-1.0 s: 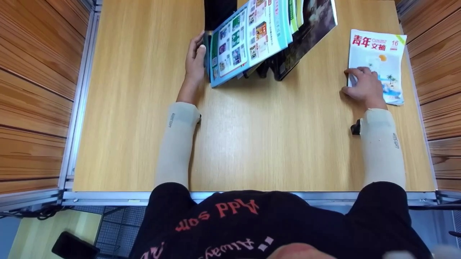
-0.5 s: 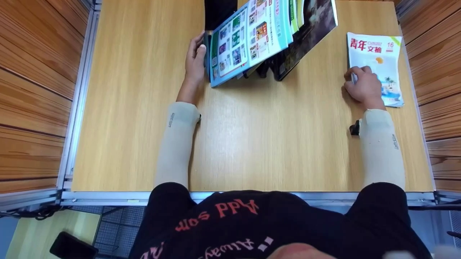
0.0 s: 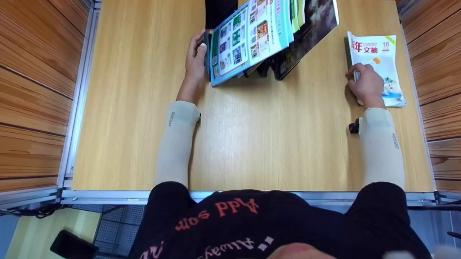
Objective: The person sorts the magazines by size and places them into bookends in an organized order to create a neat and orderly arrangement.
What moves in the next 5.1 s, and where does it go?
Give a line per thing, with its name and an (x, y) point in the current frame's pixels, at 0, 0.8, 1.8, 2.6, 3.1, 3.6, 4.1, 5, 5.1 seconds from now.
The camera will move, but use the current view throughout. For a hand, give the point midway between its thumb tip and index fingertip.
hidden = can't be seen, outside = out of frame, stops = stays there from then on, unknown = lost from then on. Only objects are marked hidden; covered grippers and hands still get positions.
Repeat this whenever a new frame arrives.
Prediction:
white magazine with red Chinese title and dark back cover: (377, 69) (370, 43) (361, 35) (342, 32) (327, 29) (324, 28) (319, 29) (309, 34) (308, 35)
right hand: (353, 76) (370, 57) (379, 41) (353, 36) (334, 39) (328, 38) (321, 38) (312, 43) (311, 44)

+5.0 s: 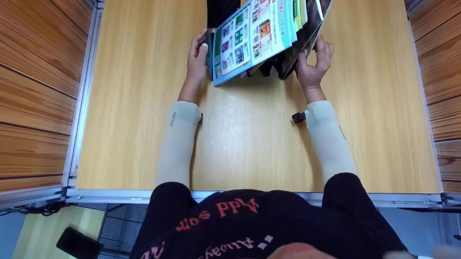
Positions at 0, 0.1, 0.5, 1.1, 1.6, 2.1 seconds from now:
white magazine with red Chinese title and dark back cover: (313, 33) (311, 34) (308, 38) (311, 43) stops
right hand: (316, 42) (314, 43) (310, 48) (311, 54) (312, 56) (315, 54)

